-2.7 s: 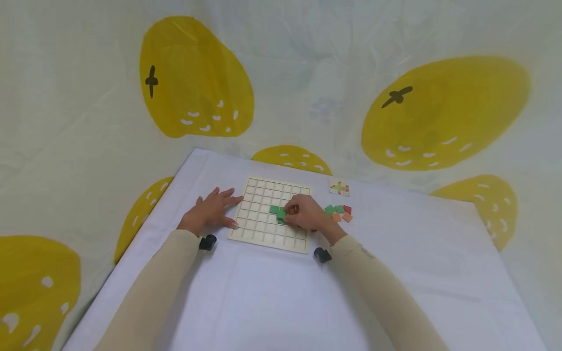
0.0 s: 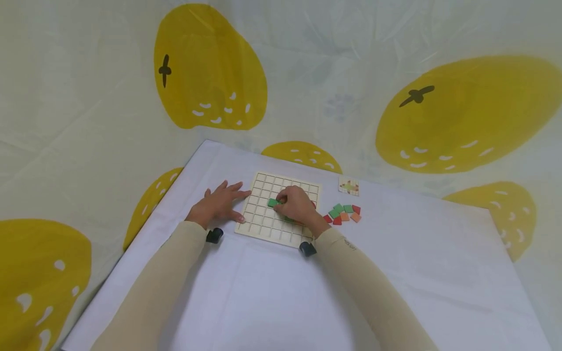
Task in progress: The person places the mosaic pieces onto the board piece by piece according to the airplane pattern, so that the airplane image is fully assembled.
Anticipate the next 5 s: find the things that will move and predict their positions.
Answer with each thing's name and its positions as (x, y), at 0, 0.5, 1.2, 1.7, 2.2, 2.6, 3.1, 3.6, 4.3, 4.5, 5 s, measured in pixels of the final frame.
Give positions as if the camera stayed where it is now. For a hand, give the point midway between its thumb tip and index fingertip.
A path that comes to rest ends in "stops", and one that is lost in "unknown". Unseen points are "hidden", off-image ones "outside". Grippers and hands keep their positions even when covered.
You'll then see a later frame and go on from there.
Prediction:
green square tile: (348, 209) (348, 209) (348, 209) (348, 208) (349, 208) (349, 207) (348, 205) (348, 206) (338, 206) (331, 207) (317, 211)
right hand: (280, 205) (279, 206) (305, 205) (346, 205) (356, 207) (356, 208) (357, 207) (355, 208) (343, 207) (336, 209) (322, 213)

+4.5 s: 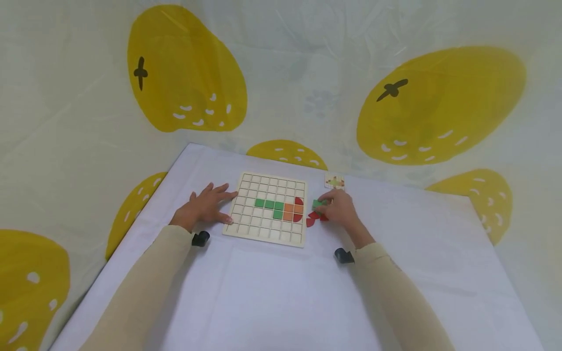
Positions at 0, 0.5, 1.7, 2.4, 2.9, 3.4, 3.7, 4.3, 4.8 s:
green square tile: (317, 204) (303, 208) (276, 212) (269, 212) stops
right hand: (322, 205) (308, 210) (279, 214) (272, 215) (271, 215) (270, 214) (270, 214) (284, 210) (322, 203)

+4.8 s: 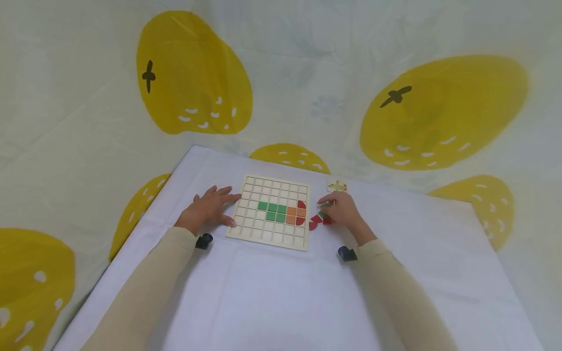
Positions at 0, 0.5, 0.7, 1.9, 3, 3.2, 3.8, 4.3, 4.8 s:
green square tile: (324, 206) (324, 206) (325, 208) (307, 213) (291, 217) (287, 217) (275, 215) (274, 214) (263, 217)
right hand: (325, 206) (333, 206) (333, 208) (313, 215) (299, 218) (295, 218) (285, 217) (275, 219) (270, 218)

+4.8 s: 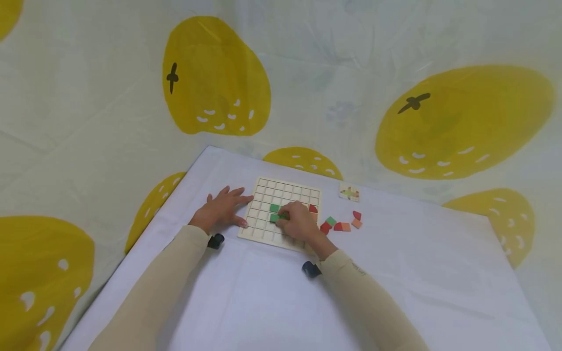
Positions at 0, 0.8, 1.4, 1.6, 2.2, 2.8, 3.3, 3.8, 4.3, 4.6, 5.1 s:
right hand: (281, 220) (279, 219) (279, 218) (279, 218) (280, 217) (313, 217) (334, 219) stops

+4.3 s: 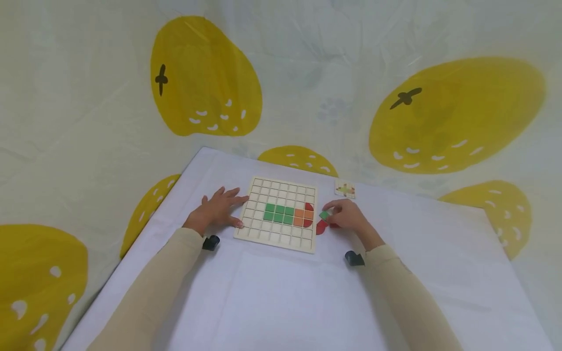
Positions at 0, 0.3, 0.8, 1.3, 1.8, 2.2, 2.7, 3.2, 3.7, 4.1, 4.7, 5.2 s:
green square tile: (325, 214) (323, 216) (321, 213) (310, 214) (299, 214) (291, 217) (283, 217) (276, 216) (271, 215) (267, 215) (261, 214) (260, 213)
right hand: (330, 216) (330, 217) (328, 216) (318, 216) (305, 218) (297, 218) (289, 219) (282, 220) (274, 218) (272, 217) (266, 216) (265, 216)

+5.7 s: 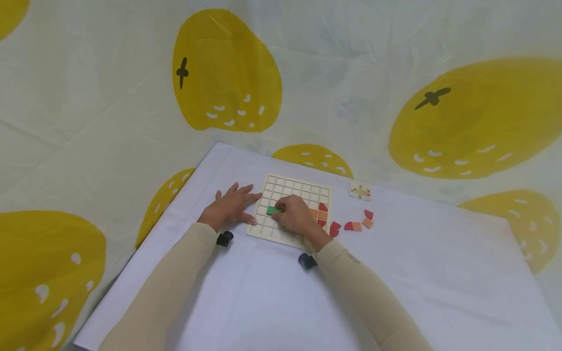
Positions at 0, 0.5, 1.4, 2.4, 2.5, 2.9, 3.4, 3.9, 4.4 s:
right hand: (277, 213) (277, 213) (279, 212) (335, 212) (342, 213) (367, 211) (378, 211) (375, 214) (374, 214)

